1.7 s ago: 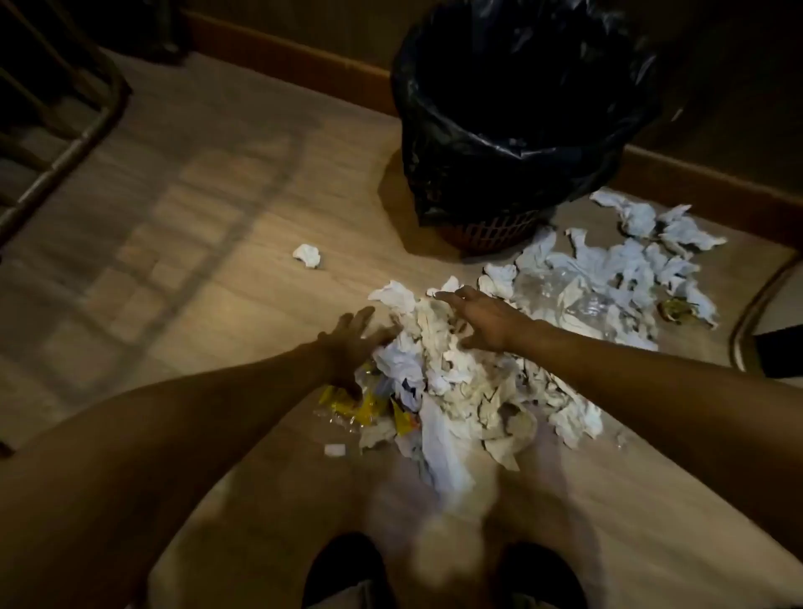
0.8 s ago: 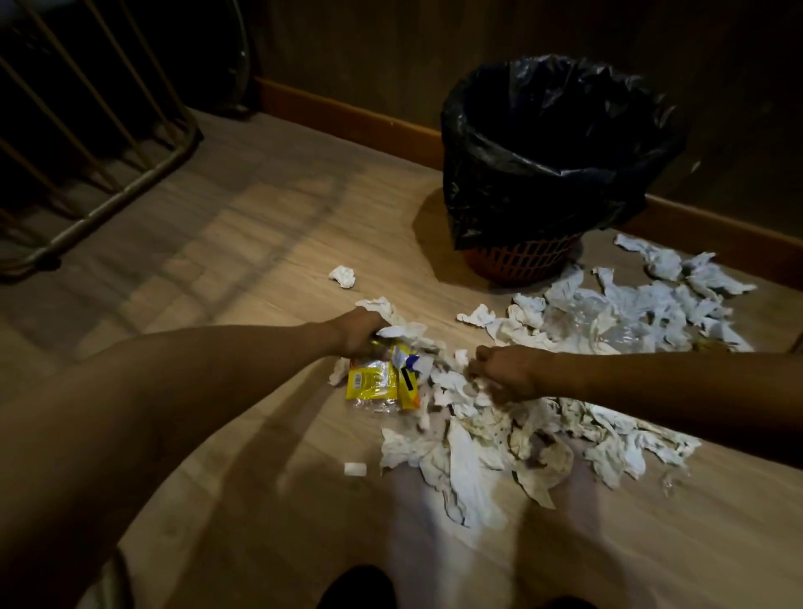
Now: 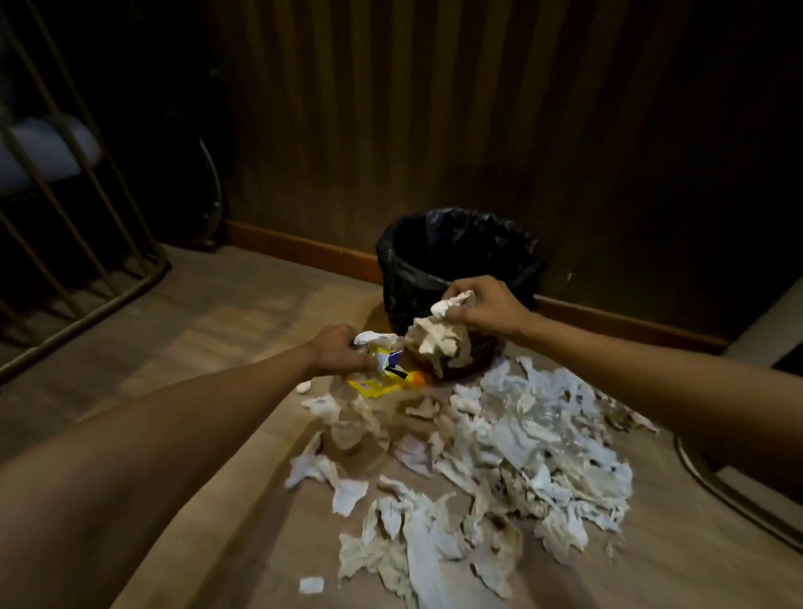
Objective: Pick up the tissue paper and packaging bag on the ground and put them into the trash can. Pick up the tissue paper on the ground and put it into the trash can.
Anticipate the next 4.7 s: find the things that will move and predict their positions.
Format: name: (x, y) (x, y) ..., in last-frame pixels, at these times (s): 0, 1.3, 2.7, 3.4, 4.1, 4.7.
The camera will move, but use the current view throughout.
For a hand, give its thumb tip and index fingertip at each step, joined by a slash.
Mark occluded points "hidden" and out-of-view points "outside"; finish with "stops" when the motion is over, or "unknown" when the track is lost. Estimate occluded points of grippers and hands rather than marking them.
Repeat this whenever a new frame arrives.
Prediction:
yellow packaging bag with tissue: (385, 369) (443, 248) (440, 277) hidden hidden hidden
bunch of white tissues: (326, 465) (326, 465) (326, 465) (320, 435) (339, 475) (373, 506)
bunch of off-white tissues: hidden (371, 419) (371, 419) (362, 413) (419, 450) (437, 464)
left hand: (381, 366)/(357, 367) (428, 228)/(415, 227) (325, 338)/(320, 322) (331, 415)/(317, 394) (329, 495)/(348, 447) unknown
right hand: (444, 314)/(445, 310) (521, 291)/(514, 290) (409, 413)/(398, 394) (373, 423)/(367, 422) (437, 446)/(421, 436) (444, 470)/(421, 467)

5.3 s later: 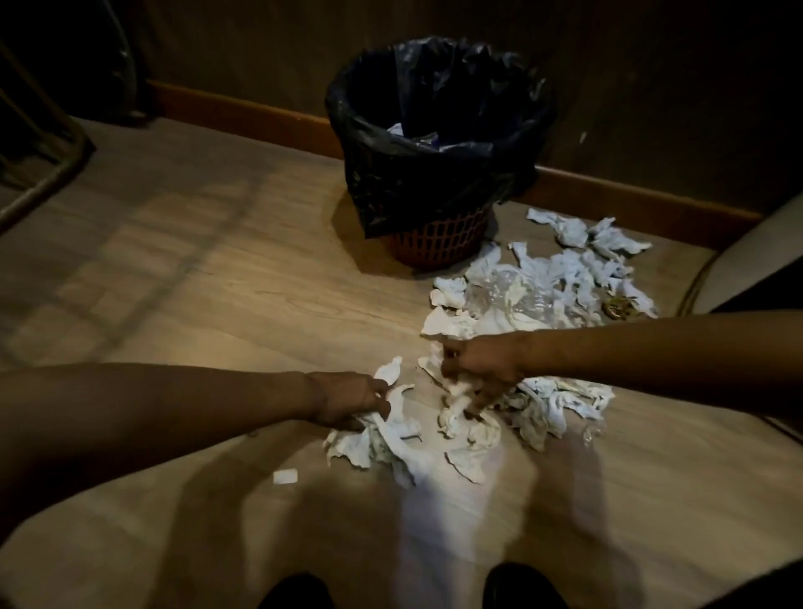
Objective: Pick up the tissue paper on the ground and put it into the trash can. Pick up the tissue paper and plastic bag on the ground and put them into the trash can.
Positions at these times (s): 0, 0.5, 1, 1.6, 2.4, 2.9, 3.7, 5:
bunch of white tissues: (383, 433) (353, 348) (372, 193) (381, 6) (437, 129) stops
bunch of off-white tissues: (454, 383) (424, 344) (459, 153) (481, 51) hidden hidden hidden hidden
bunch of crumpled tissues: hidden (263, 416) (263, 416) (263, 416) (263, 416) (263, 416) (288, 459) (477, 358)
clear plastic bag with tissue: (517, 298) (517, 298) (517, 298) (517, 298) (517, 298) (517, 298) (517, 298) (653, 333)
left hand: (360, 424)/(381, 413) (330, 354)/(346, 332) (341, 201)/(348, 187) (378, 12)/outside (394, 64)/(383, 46) (295, 343)/(287, 308) (286, 467)/(296, 460) (478, 360)/(479, 352)
right hand: (473, 409)/(449, 377) (434, 341)/(436, 326) (457, 128)/(463, 130) outside (515, 93)/(503, 72) (391, 282)/(385, 278) (456, 346)/(433, 322) (690, 309)/(684, 300)

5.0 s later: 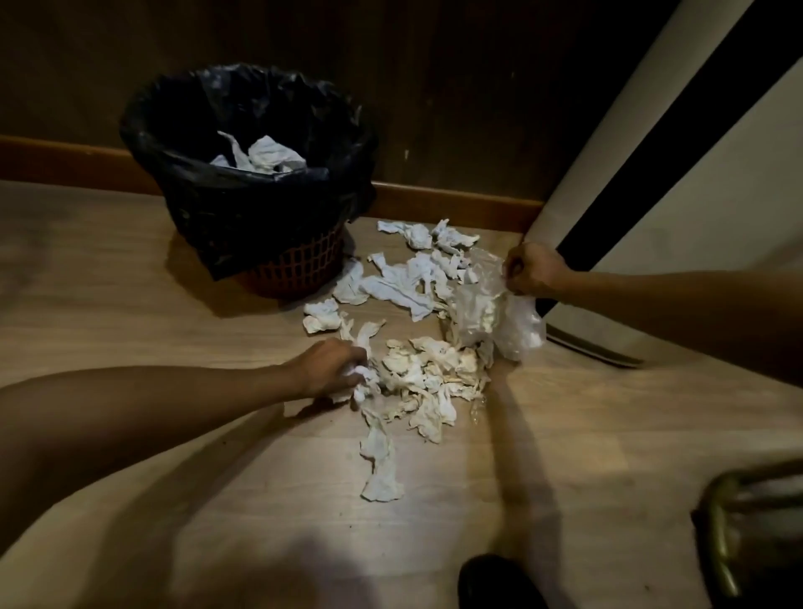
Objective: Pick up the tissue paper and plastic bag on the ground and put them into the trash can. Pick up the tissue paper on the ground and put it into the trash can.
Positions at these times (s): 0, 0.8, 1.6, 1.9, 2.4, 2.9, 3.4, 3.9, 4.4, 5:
bunch of crumpled tissues: (363, 374) (350, 353) (359, 173) (269, 17) (260, 146) (260, 146) hidden hidden hidden hidden
clear plastic bag with tissue: (496, 311) (495, 347) (458, 206) (437, 194) (414, 119) (302, 15) (271, 101) (272, 135) stops
left hand: (365, 375)/(363, 367) (351, 349)/(349, 339) (358, 142)/(339, 132) outside (218, 78)/(242, 62) (116, 68)/(140, 44) (111, 107)/(137, 106) (183, 166)/(202, 160) (330, 266)/(329, 257) (338, 345)/(332, 305)
right hand: (515, 284)/(509, 278) (465, 350)/(449, 329) (452, 187)/(440, 141) (435, 172)/(425, 127) (418, 81)/(433, 41) outside (287, 30)/(304, 16) (305, 57)/(310, 29) (414, 213)/(413, 207) (422, 307)/(405, 266)

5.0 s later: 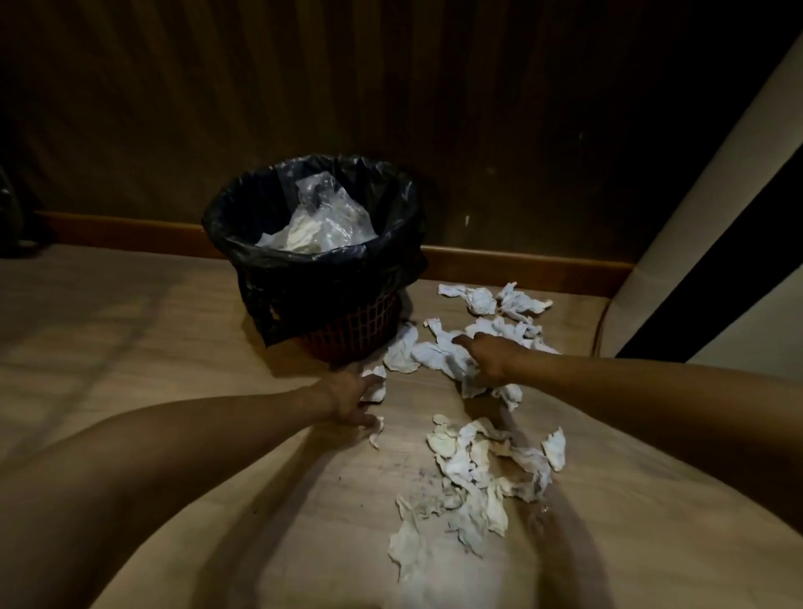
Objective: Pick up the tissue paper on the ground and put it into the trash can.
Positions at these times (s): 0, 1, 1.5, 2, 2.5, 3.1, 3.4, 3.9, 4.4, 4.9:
bunch of white tissues: (374, 384) (414, 362) (421, 468) (426, 530) (439, 497) (356, 263) (259, 187) (257, 167) (310, 227) (310, 227)
bunch of white tissues: (452, 358) (478, 374) (498, 451) (520, 452) (534, 422) (456, 205) (361, 147) (347, 194) (371, 229) (371, 229)
left hand: (377, 420)/(378, 374) (416, 380)/(406, 375) (423, 483)/(438, 450) (408, 555)/(483, 535) (427, 506)/(445, 489) (325, 256)/(320, 224) (232, 188)/(217, 171) (235, 162)/(212, 138) (309, 172)/(272, 156) (337, 216)/(334, 202)
right hand: (473, 383)/(458, 336) (500, 376)/(491, 363) (534, 480)/(507, 442) (544, 458)/(530, 439) (559, 417)/(544, 402) (460, 209)/(464, 183) (354, 148)/(363, 126) (344, 184)/(355, 131) (414, 178)/(423, 158) (538, 316)/(540, 305)

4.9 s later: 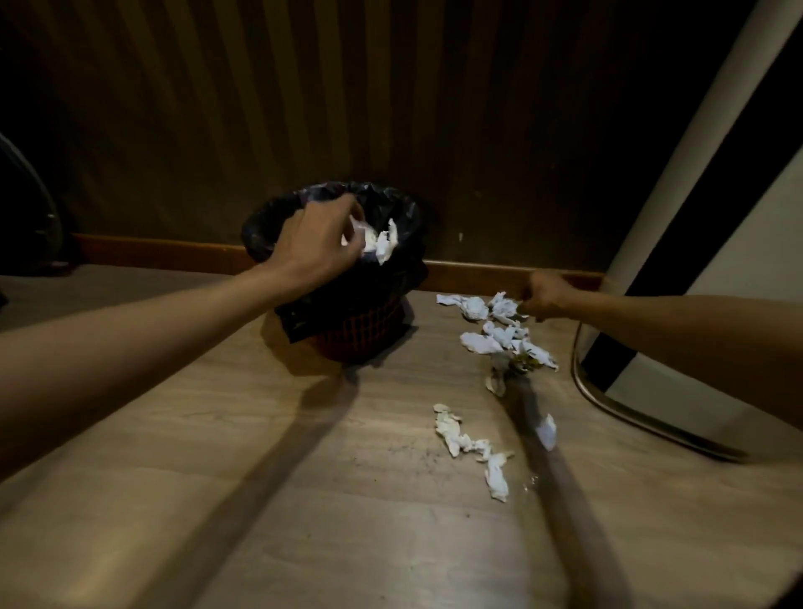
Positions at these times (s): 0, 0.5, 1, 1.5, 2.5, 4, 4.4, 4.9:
bunch of tissue scraps: (472, 448) (472, 448) (481, 447) (523, 458) (529, 465) (480, 353) (480, 336) (449, 376)
tissue wad with yellow-green scrap: (509, 348) (509, 348) (505, 349) (498, 360) (516, 370) (520, 381) (521, 372) (525, 386)
long white tissue: (465, 305) (465, 305) (465, 305) (465, 305) (465, 305) (465, 305) (468, 308) (449, 341)
left hand: (362, 226)/(359, 216) (456, 405)/(446, 385) (465, 439)/(467, 429) (513, 485)/(532, 468) (547, 481)/(541, 463) (483, 342)/(485, 337) (474, 332)/(478, 326) (458, 368)/(460, 360)
right hand: (521, 312)/(522, 303) (524, 353)/(534, 333) (515, 371)/(520, 358) (503, 372)/(502, 359) (510, 368)/(534, 374) (534, 377)/(524, 365) (525, 371)/(525, 359) (544, 410)/(536, 366)

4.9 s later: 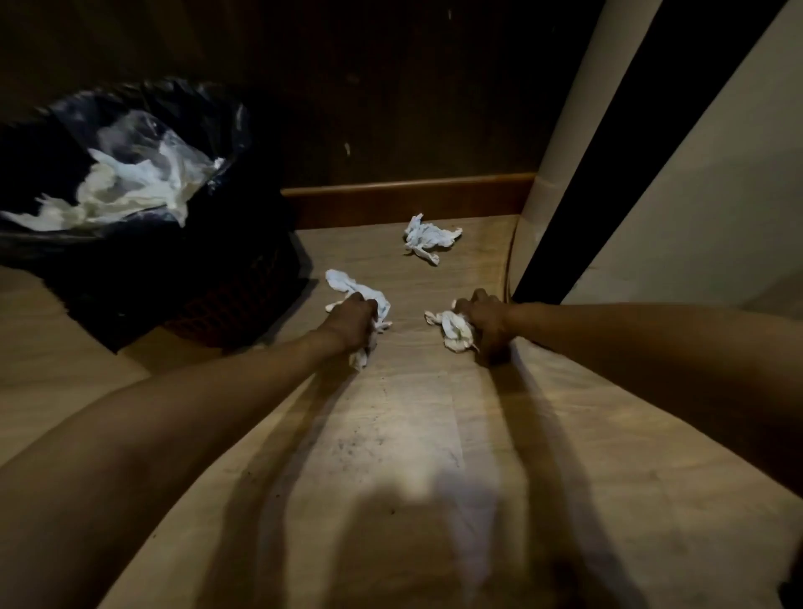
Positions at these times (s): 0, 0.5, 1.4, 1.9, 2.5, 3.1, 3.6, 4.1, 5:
bunch of tissue scraps: (363, 337) (340, 354) outside (40, 205) hidden hidden hidden hidden hidden
tissue wad with yellow-green scrap: (454, 329) (405, 290) (203, 51) (77, 21) (145, 185) stops
long white tissue: (359, 293) (354, 330) (339, 333) (339, 333) (339, 333) (339, 333) (355, 336) (347, 317) (291, 354)
crumpled white tissue: (429, 237) (429, 237) (429, 237) (429, 237) (429, 237) (429, 237) (419, 240) (429, 233) (377, 240)
left hand: (369, 329)/(372, 317) (342, 347)/(347, 333) outside outside outside (322, 271)/(315, 242) (359, 326)/(352, 296) (355, 330)/(351, 339) (283, 351)/(293, 344)
right hand: (474, 361)/(463, 307) (416, 316)/(414, 284) (172, 99)/(212, 57) outside (202, 62)/(220, 52) (406, 208)/(408, 195) (406, 249)/(406, 239) (409, 250)/(412, 233) (378, 257)/(372, 247)

